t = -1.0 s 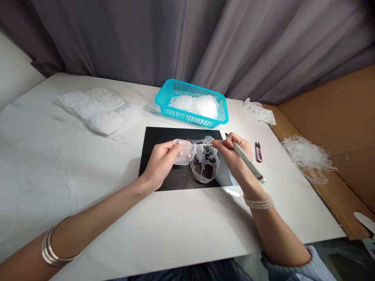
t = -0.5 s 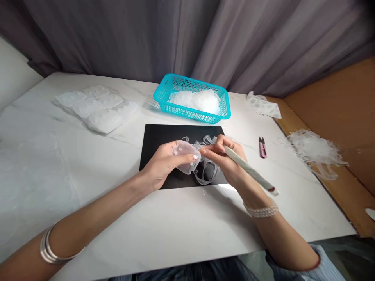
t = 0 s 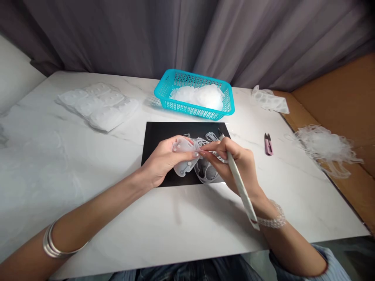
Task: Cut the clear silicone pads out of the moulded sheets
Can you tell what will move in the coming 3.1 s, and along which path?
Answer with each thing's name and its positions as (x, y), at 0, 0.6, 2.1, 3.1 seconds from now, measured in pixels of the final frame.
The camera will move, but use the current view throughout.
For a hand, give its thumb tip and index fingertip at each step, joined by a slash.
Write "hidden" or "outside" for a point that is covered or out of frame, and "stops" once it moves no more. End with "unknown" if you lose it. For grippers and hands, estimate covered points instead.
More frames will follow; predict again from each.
white-handled craft knife: (240, 184) (269, 176) (272, 170) (245, 108)
clear silicone pad: (186, 157) (194, 155) (203, 151) hidden
left hand: (201, 152)/(194, 144) (209, 151)/(209, 133) (190, 132)/(202, 128) (205, 163)/(211, 152)
right hand: (204, 154)/(226, 163) (216, 146)/(239, 155) (219, 141)/(242, 154) (222, 113)/(238, 114)

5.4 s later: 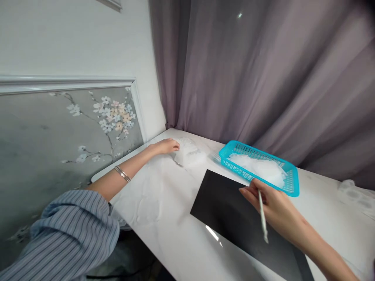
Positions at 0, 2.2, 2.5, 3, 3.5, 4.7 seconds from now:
white-handled craft knife: (262, 213) outside (319, 238) (296, 231) (292, 235) (342, 238)
moulded sheet of silicone pads: (187, 152) (240, 222) (232, 224) (222, 236) (222, 240) (230, 240)
clear silicone pad: hidden (276, 214) (266, 212) (259, 206) (259, 206) (280, 216)
left hand: (179, 145)/(180, 143) (230, 279)/(219, 274) (258, 276)/(249, 255) (251, 238)/(259, 224) (250, 238)/(256, 224) (249, 236)/(260, 222)
right hand: (241, 189)/(258, 200) (364, 254)/(325, 233) (276, 210)/(272, 209) (261, 213)/(258, 215) (260, 214)/(256, 218) (303, 218)/(293, 213)

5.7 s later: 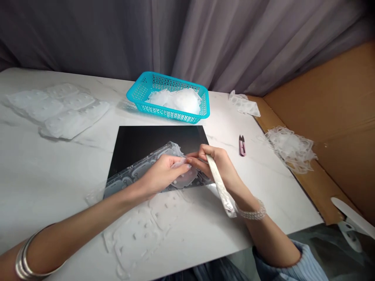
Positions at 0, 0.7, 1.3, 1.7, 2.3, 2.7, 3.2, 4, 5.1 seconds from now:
white-handled craft knife: (219, 183) (233, 167) (237, 164) (249, 148) (264, 149) (261, 147) (243, 151) (216, 159) (211, 184)
moulded sheet of silicone pads: (146, 207) (146, 207) (146, 207) (146, 207) (146, 207) (160, 193) (157, 189) (151, 188) (145, 190)
clear silicone pad: (185, 172) (178, 158) (183, 159) (179, 146) hidden hidden hidden hidden hidden
clear silicone pad: (207, 167) (207, 167) (207, 167) (207, 167) (207, 167) (206, 167) (192, 150) stops
clear silicone pad: hidden hidden hidden (176, 165) (176, 165) (174, 164) (165, 154) (157, 152) (157, 152)
left hand: (194, 164)/(196, 172) (175, 145)/(185, 142) (174, 148)/(189, 146) (166, 130)/(182, 131) (178, 125)/(184, 115) (194, 147)/(191, 148) (178, 126)/(180, 119) (175, 176)/(187, 162) (180, 175)/(186, 158)
right hand: (189, 159)/(208, 162) (202, 145)/(217, 153) (198, 148)/(216, 155) (224, 132)/(223, 141) (244, 129)/(229, 127) (243, 129)/(231, 127) (217, 140)/(208, 138) (192, 156)/(190, 164) (193, 167)/(188, 162)

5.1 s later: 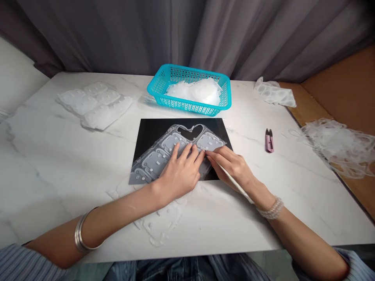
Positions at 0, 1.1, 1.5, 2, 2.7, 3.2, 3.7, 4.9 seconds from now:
white-handled craft knife: (231, 179) (313, 131) (315, 156) (257, 172) (267, 176) (269, 176) (227, 191) (234, 134)
moulded sheet of silicone pads: (164, 178) (162, 178) (165, 183) (165, 183) (165, 183) (165, 183) (165, 183) (172, 180)
clear silicone pad: (210, 142) (247, 134) (229, 153) (211, 166) (201, 159) (201, 159) (197, 155) hidden
clear silicone pad: (173, 144) (173, 144) (173, 144) (173, 144) hidden hidden hidden (186, 146)
left hand: (197, 167)/(203, 151) (198, 169)/(205, 152) (212, 137)/(225, 151) (222, 158)/(223, 166) (200, 146)/(210, 141) (197, 145)/(210, 140) (184, 133)/(206, 134) (171, 143)/(172, 145)
right hand: (211, 160)/(206, 154) (277, 124)/(264, 122) (262, 147)/(245, 145) (218, 151)/(241, 158) (222, 151)/(242, 158) (224, 150)/(244, 162) (207, 174)/(213, 184) (221, 122)/(233, 127)

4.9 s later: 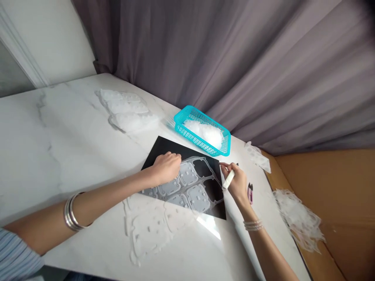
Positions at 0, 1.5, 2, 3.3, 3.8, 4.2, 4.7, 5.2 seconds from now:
white-handled craft knife: (229, 178) (211, 180) (208, 188) (183, 197) (229, 178) (213, 186) (228, 188) (226, 180)
moulded sheet of silicone pads: (170, 199) (166, 194) (168, 196) (170, 189) (170, 190) (170, 192) (171, 192) (177, 190)
clear silicone pad: (187, 173) (192, 168) (192, 168) (192, 168) (195, 167) (193, 168) stops
left hand: (179, 165)/(179, 167) (176, 186)/(185, 178) (176, 185)/(182, 175) (175, 185)/(182, 173) (175, 185)/(184, 173) (176, 185)/(184, 175) (172, 184)/(180, 176) (169, 169)/(165, 167)
right hand: (221, 164)/(229, 171) (189, 172)/(184, 170) (189, 175)/(183, 175) (185, 178)/(180, 167) (208, 167)/(204, 162) (194, 175)/(188, 169) (206, 171)/(201, 164) (212, 164)/(207, 162)

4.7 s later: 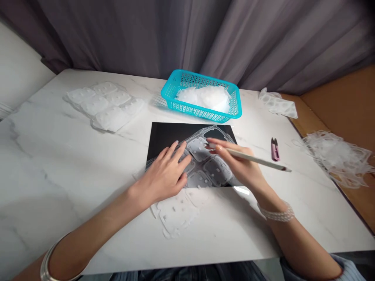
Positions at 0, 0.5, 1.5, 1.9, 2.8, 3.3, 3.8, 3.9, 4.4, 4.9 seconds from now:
white-handled craft knife: (249, 158) (244, 148) (254, 155) (258, 150) (241, 168) (240, 190) (234, 191) (229, 202) (287, 137) (291, 153)
moulded sheet of silicone pads: (185, 178) (187, 174) (191, 162) (180, 155) (177, 152) (176, 152) (177, 152) (177, 151) (184, 153) (181, 150)
clear silicone pad: (199, 148) (201, 149) (205, 154) (204, 154) (204, 154) (204, 154) (204, 154) (204, 154) (232, 146) (221, 156)
left hand: (183, 170)/(190, 159) (175, 156)/(170, 154) (179, 122)/(184, 116) (198, 176)/(200, 164) (194, 183)/(197, 169) (194, 183)/(197, 169) (194, 183)/(196, 168) (193, 183)/(195, 167) (194, 184)/(198, 166) (205, 156)/(216, 159)
right hand: (217, 147)/(208, 140) (222, 135)/(216, 133) (236, 140)/(241, 145) (226, 145)/(218, 150) (204, 167)/(199, 167) (204, 171)/(198, 171) (205, 173)/(195, 168) (204, 175)/(193, 168) (248, 134)/(243, 133) (237, 154)/(228, 153)

